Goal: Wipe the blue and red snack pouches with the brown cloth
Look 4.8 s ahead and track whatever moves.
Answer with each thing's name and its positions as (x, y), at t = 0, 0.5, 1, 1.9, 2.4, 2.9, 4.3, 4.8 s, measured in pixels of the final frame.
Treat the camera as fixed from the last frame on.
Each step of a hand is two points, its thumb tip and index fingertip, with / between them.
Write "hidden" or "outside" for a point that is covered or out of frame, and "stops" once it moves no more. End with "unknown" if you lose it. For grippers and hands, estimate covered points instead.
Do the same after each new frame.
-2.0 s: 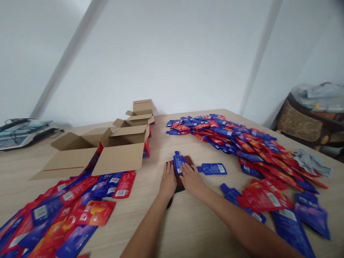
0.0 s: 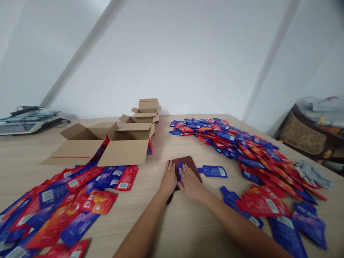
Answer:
blue snack pouch: (181, 173) (187, 169) (191, 168) (184, 169) (189, 180) (162, 177) (136, 181) (136, 181)
blue snack pouch: (214, 171) (214, 171) (214, 171) (214, 171) (213, 174) (207, 164) (187, 173) (191, 167)
left hand: (173, 173)/(175, 164) (172, 177)/(175, 166) (172, 178)/(175, 167) (172, 177)/(175, 167) (198, 200)/(195, 175) (153, 187)/(167, 176) (177, 181)/(175, 166) (178, 182)/(177, 169)
right hand: (179, 183)/(180, 169) (189, 167)/(186, 156) (192, 174)/(191, 165) (186, 170)/(184, 162) (219, 179)/(209, 166) (206, 160)/(204, 158) (187, 164)/(184, 156) (189, 171)/(187, 163)

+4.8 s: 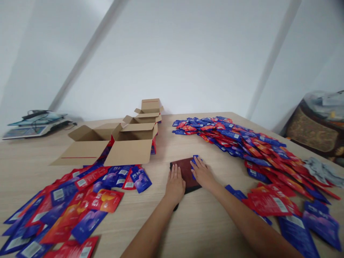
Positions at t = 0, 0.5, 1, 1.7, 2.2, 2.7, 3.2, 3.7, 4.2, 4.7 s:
blue snack pouch: (196, 166) (185, 174) (191, 165) (185, 171) (191, 163) (183, 166) (190, 177) (186, 171) (184, 171) (182, 174)
blue snack pouch: (240, 197) (240, 197) (240, 197) (240, 197) (240, 197) (240, 197) (240, 197) (240, 197) (240, 197) (253, 217)
left hand: (182, 181)/(181, 168) (183, 181)/(181, 169) (182, 181)/(180, 169) (181, 181)/(180, 168) (181, 182)/(179, 168) (181, 181)/(180, 168) (178, 178)/(179, 167) (179, 179)/(180, 167) (181, 176)/(181, 165) (187, 184)/(190, 175)
right hand: (193, 170)/(191, 162) (189, 166)/(182, 159) (192, 167)/(193, 159) (186, 169)/(189, 162) (197, 164)/(192, 155) (185, 170)/(182, 162) (194, 190)/(186, 176) (192, 179)/(186, 170) (185, 177)/(182, 169) (234, 194)/(225, 181)

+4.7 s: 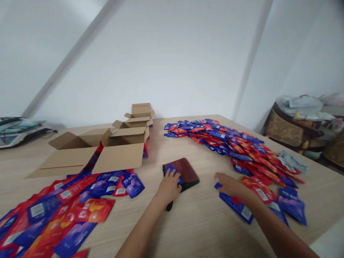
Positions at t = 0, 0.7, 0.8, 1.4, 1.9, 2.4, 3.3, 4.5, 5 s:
blue snack pouch: (133, 186) (112, 195) (115, 196) (119, 193) stops
blue snack pouch: (174, 175) (121, 179) (129, 176) (133, 180) stops
blue snack pouch: (235, 203) (188, 165) (179, 168) (182, 163) (175, 170) (181, 164) (182, 166) (178, 172) (180, 171)
left hand: (179, 184)/(181, 175) (130, 188)/(132, 180) (134, 186)/(135, 177) (174, 175)/(170, 167) (171, 177)/(168, 165) stops
right hand: (222, 189)/(214, 178) (183, 153)/(180, 150) (179, 157)/(176, 152) (184, 168)/(183, 161) (180, 163)/(176, 157) (184, 166)/(181, 159) (184, 166)/(184, 159) (179, 184)/(177, 172) (182, 176)/(180, 167)

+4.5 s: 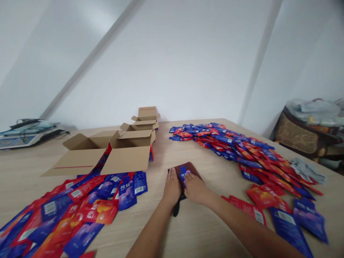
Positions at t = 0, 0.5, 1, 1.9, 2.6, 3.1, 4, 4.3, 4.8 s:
blue snack pouch: (185, 176) (187, 175) (184, 173) (152, 188) (144, 195) stops
red snack pouch: hidden hidden hidden hidden (188, 173) (181, 167) (182, 171) (191, 165) (182, 171)
left hand: (176, 182)/(175, 169) (176, 181)/(175, 169) (177, 181)/(176, 169) (177, 176)/(172, 178) (180, 179)/(179, 170) stops
right hand: (185, 189)/(183, 176) (188, 180)/(186, 172) (182, 176)/(179, 169) (218, 148)/(218, 148) (194, 166)/(194, 167) (181, 169)/(180, 161) (183, 169)/(183, 162) (194, 166)/(193, 161) (183, 177)/(179, 170)

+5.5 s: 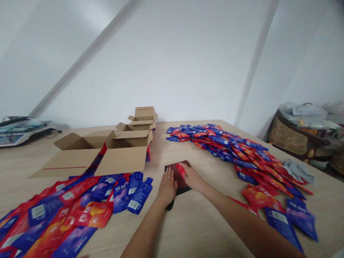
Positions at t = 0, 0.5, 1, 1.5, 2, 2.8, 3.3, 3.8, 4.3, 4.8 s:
red snack pouch: (182, 171) (178, 166) (182, 177) (155, 171) (142, 175) stops
blue snack pouch: hidden hidden hidden hidden (198, 146) (180, 170) (186, 179) (177, 174) (181, 178) (181, 175)
left hand: (175, 181)/(173, 171) (175, 182)/(173, 171) (181, 183)/(184, 171) (164, 176)/(161, 174) (164, 175)/(155, 169) (174, 182)/(170, 172) stops
right hand: (185, 175)/(179, 164) (179, 172)/(179, 163) (196, 163)/(191, 159) (205, 148)/(205, 147) (203, 152)/(205, 150) (178, 173)/(175, 166) (190, 192)/(182, 176) (178, 177)/(176, 169) (180, 191)/(179, 178) (183, 172)/(183, 163)

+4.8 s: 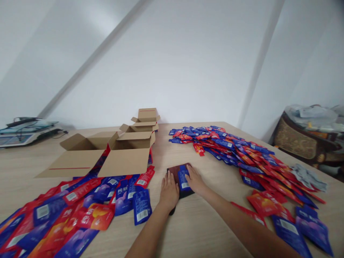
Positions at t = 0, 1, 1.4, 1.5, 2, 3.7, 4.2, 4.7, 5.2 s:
blue snack pouch: (184, 179) (190, 180) (183, 174) (183, 174) (194, 169) (145, 196) stops
red snack pouch: (199, 149) (199, 149) (199, 149) (199, 149) (199, 149) (194, 159) (180, 173) (183, 182) (181, 181)
right hand: (186, 175)/(186, 166) (188, 172)/(188, 165) (181, 176)/(182, 168) (183, 176)/(182, 168) (192, 167)/(192, 157) (193, 160)/(191, 159) (178, 177)/(178, 168) (184, 197)/(179, 179) (188, 176)/(187, 165)

